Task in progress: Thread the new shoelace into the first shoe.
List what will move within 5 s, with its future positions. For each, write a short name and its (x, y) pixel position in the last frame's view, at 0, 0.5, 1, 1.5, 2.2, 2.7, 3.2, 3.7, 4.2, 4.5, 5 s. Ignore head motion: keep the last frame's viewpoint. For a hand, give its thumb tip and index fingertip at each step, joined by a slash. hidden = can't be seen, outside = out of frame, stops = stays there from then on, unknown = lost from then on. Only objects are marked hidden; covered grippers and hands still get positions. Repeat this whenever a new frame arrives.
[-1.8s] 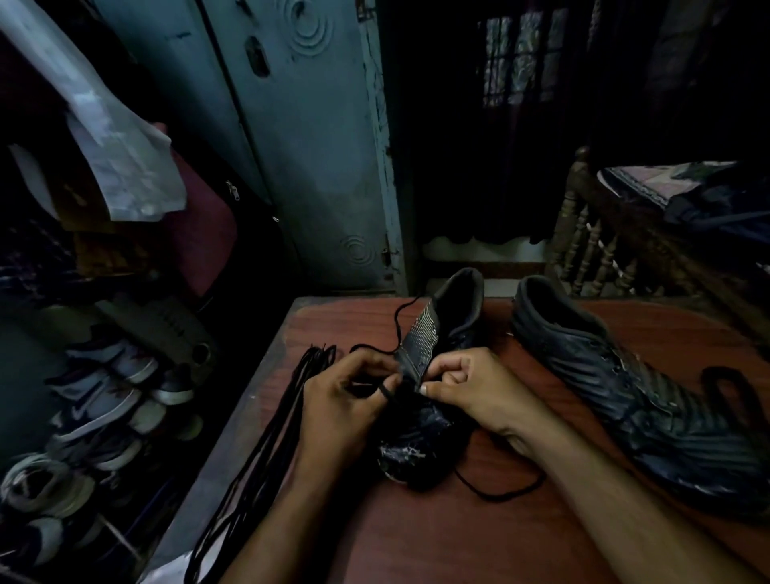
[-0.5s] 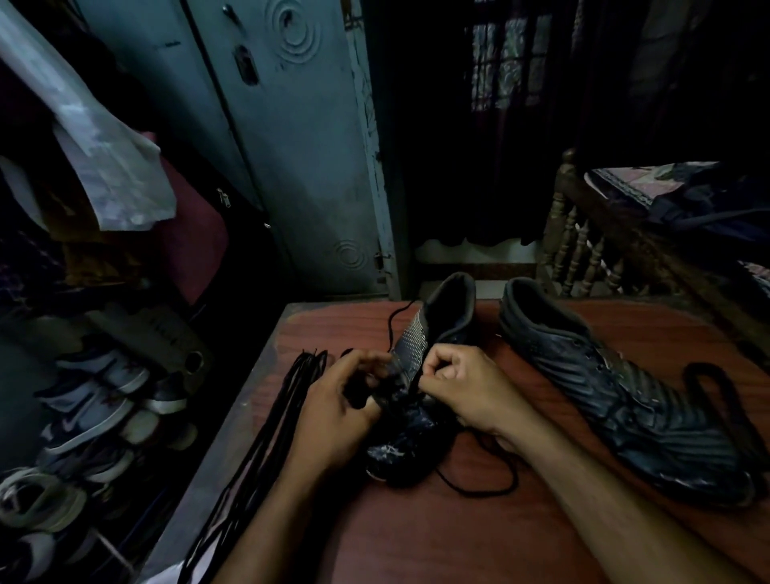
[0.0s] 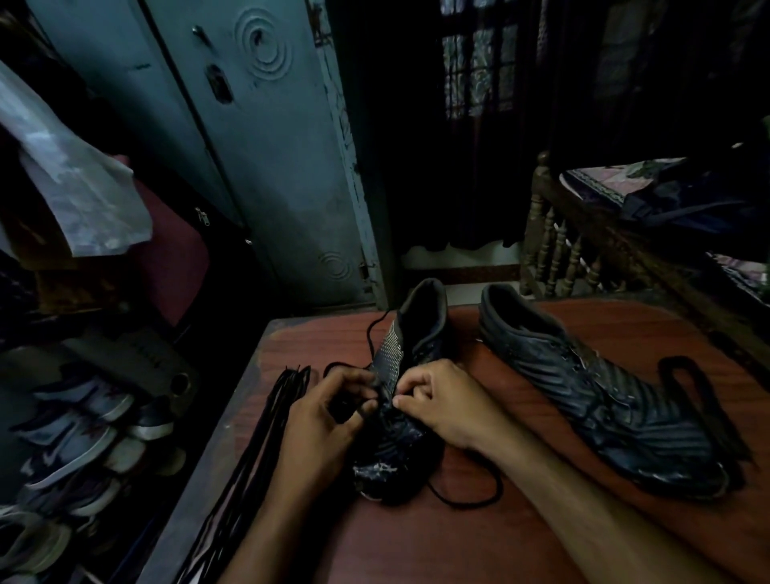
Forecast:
black shoe with striped mesh side: (404, 391) (404, 387) (410, 386) (410, 386) (411, 384) (410, 385) (410, 385) (410, 385) (423, 387) (433, 387) (436, 386)
black shoelace: (390, 407) (414, 382) (444, 369) (446, 384) (451, 355) (471, 386) (453, 373) (465, 347) (477, 374) (507, 358) (510, 362)
left hand: (373, 407)/(377, 384) (360, 418)/(376, 373) (368, 423)/(380, 378) (362, 386)/(391, 381) (365, 377)/(389, 370) (364, 380)/(390, 369) (364, 376)/(388, 371) (364, 377)/(387, 370) (410, 401)/(416, 380) (423, 414)/(428, 360) (427, 416)/(415, 327)
right hand: (392, 397)/(400, 404) (422, 374)/(426, 377) (501, 334)/(494, 346) (444, 376)/(454, 379) (484, 333)/(476, 338) (498, 318)/(498, 321) (451, 360)/(453, 369) (514, 315)/(498, 330) (513, 315)/(497, 332) (563, 289)/(546, 304) (575, 284)/(554, 302)

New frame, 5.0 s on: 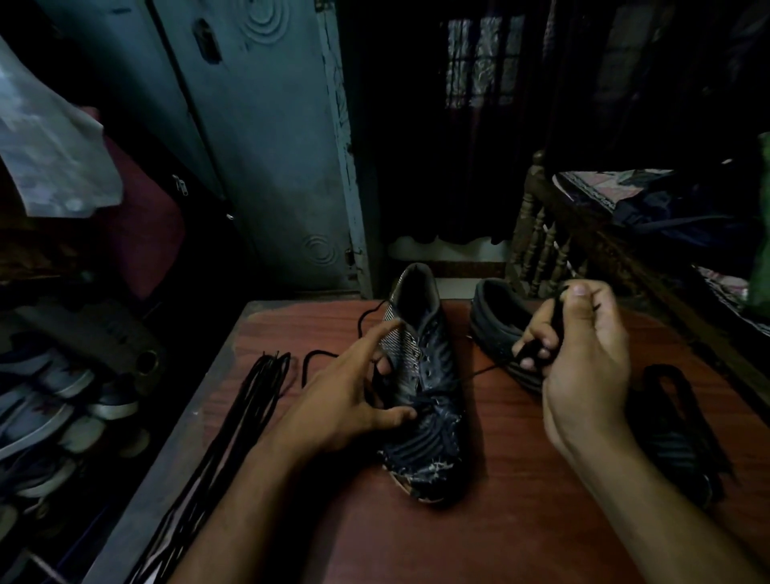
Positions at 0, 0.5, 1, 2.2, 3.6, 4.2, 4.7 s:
black shoelace: (505, 362) (504, 348) (441, 335) (432, 377) (435, 382) (392, 366) (413, 370)
left hand: (412, 413)/(406, 319) (394, 371)/(422, 338) (392, 352)/(405, 358) (433, 379)/(445, 358) (436, 388)/(447, 364) (392, 357)/(400, 352) (411, 375)/(403, 377)
right hand: (580, 285)/(557, 303) (511, 301)/(496, 319) (480, 324)/(473, 350) (426, 377)/(435, 399) (436, 369)/(446, 390) (438, 379)/(421, 327) (434, 384)/(425, 340)

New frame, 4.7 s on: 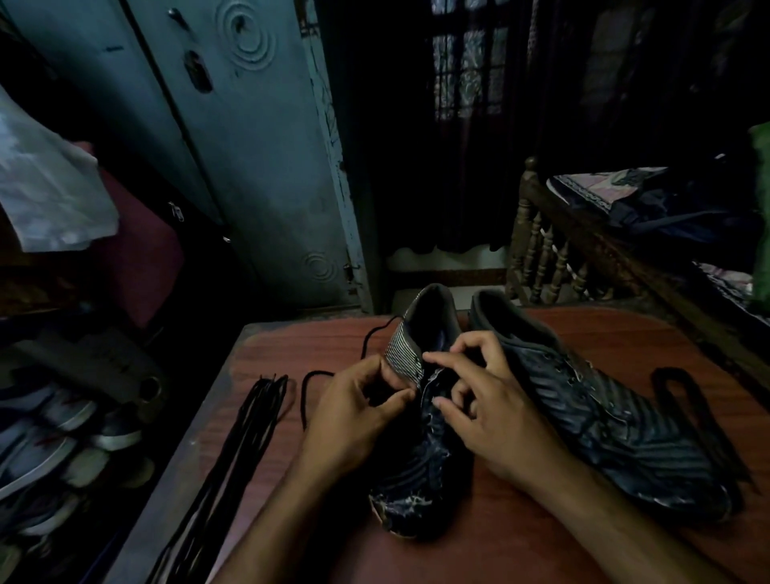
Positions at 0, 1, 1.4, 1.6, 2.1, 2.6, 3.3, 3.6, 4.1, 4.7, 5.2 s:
black shoelace: (411, 388) (419, 390) (422, 399) (424, 399) (420, 392) (436, 380) (439, 369) (444, 393) (492, 373) (446, 378) (480, 347)
left hand: (410, 393)/(402, 396) (416, 384)/(418, 362) (418, 402)/(430, 403) (418, 403)/(430, 407) (419, 400)/(422, 375) (421, 395)/(418, 371) (417, 405)/(424, 377) (409, 406)/(419, 367) (365, 397)/(406, 362) (360, 393)/(401, 358) (394, 405)/(423, 361)
right hand: (434, 401)/(422, 356) (433, 400)/(439, 384) (437, 401)/(439, 385) (436, 404)/(438, 387) (436, 399)/(435, 372) (441, 382)/(444, 371) (443, 373)/(444, 361) (439, 394)/(445, 394) (505, 321)/(498, 325) (450, 378)/(446, 378) (512, 320)/(500, 321)

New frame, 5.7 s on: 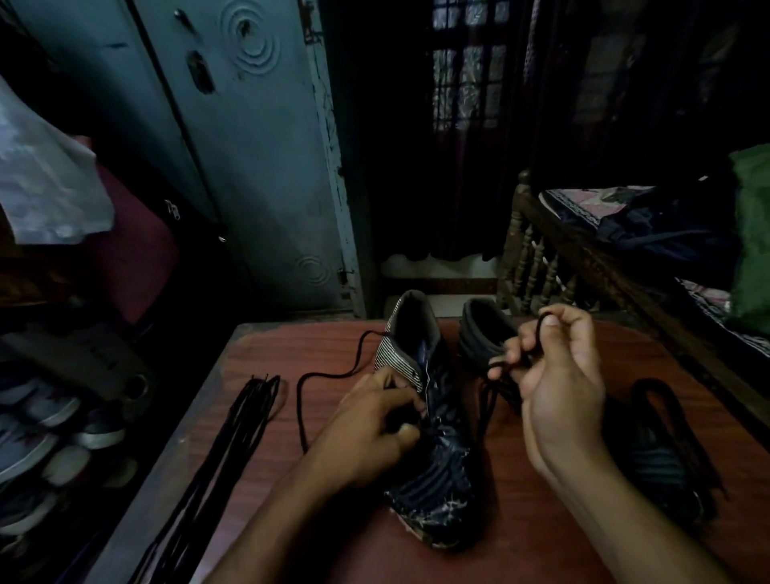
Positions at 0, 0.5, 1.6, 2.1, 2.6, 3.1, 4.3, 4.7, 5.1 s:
black shoe with striped mesh side: (431, 417) (433, 420) (418, 420) (417, 410) (418, 397) stops
black shoelace: (491, 383) (434, 408) (389, 362) (399, 433) (369, 439) (407, 386) (409, 375) (392, 387) (410, 398)
left hand: (410, 426)/(427, 416) (431, 413)/(427, 414) (386, 362)/(386, 370) (367, 457)/(359, 474) (397, 408)/(370, 458) (336, 419)/(339, 440) (362, 385)/(385, 371) (389, 384)/(386, 361) (409, 399)/(404, 375)
right hand: (546, 320)/(539, 315) (439, 395)/(446, 390) (406, 428)/(414, 394) (408, 411)/(418, 359) (373, 443)/(377, 418) (497, 332)/(502, 354) (452, 368)/(444, 365) (435, 383)/(430, 360) (414, 404)/(409, 374)

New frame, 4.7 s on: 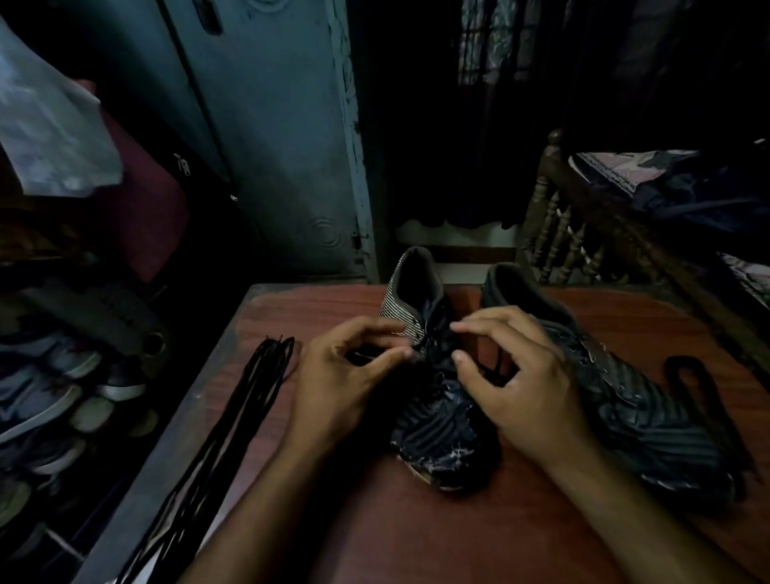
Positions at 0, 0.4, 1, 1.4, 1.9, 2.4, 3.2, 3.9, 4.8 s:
black shoe with striped mesh side: (431, 371) (431, 371) (430, 371) (428, 377) (436, 391) (443, 395) (447, 390) (436, 364) (430, 332)
black shoelace: (411, 354) (431, 366) (440, 360) (435, 374) (428, 379) (432, 382) (435, 383) (386, 364) (409, 409)
left hand: (408, 351)/(406, 328) (429, 367)/(425, 343) (405, 382)/(426, 305) (406, 378)/(402, 349) (416, 379)/(418, 366) (421, 378)/(424, 368) (425, 385)/(425, 376) (378, 349)/(393, 344) (410, 387)/(434, 342)
right hand: (458, 353)/(453, 328) (434, 373)/(431, 342) (447, 364)/(436, 352) (441, 372)/(439, 372) (442, 374)/(440, 377) (439, 376)/(439, 382) (439, 378)/(429, 371) (439, 404)/(441, 380) (419, 396)/(408, 386)

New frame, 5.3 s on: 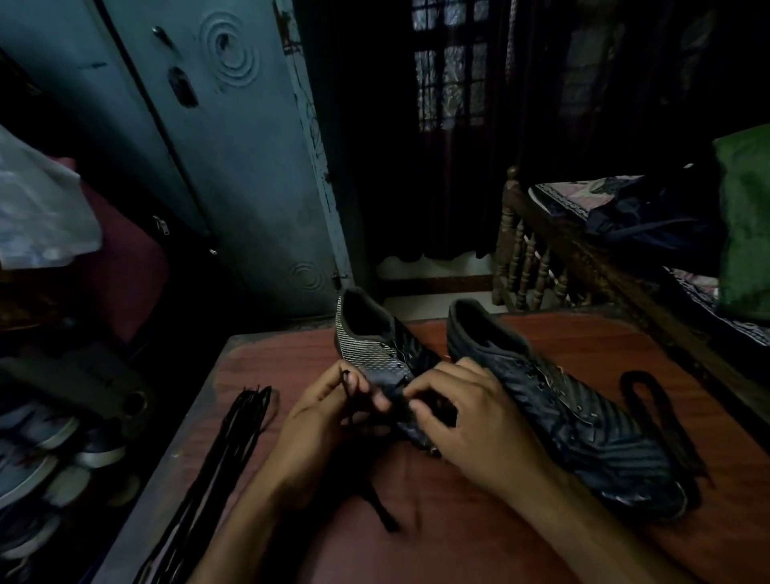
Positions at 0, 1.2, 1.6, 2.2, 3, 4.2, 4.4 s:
black shoe with striped mesh side: (401, 373) (408, 405) (406, 401) (405, 402) (408, 409) (421, 450) (421, 450)
black shoelace: (367, 403) (338, 372) (334, 372) (348, 382) (424, 413) (395, 420) (378, 414)
left hand: (360, 374)/(371, 394) (315, 361)/(329, 372) (304, 364)/(319, 376) (329, 404)/(327, 411) (417, 352)/(386, 390) (444, 406)/(440, 395) (366, 440)/(382, 397)
right hand: (411, 402)/(407, 397) (428, 386)/(432, 391) (438, 375)/(437, 379) (432, 380)/(440, 378) (375, 474)/(378, 435) (464, 362)/(434, 345) (446, 363)/(416, 337)

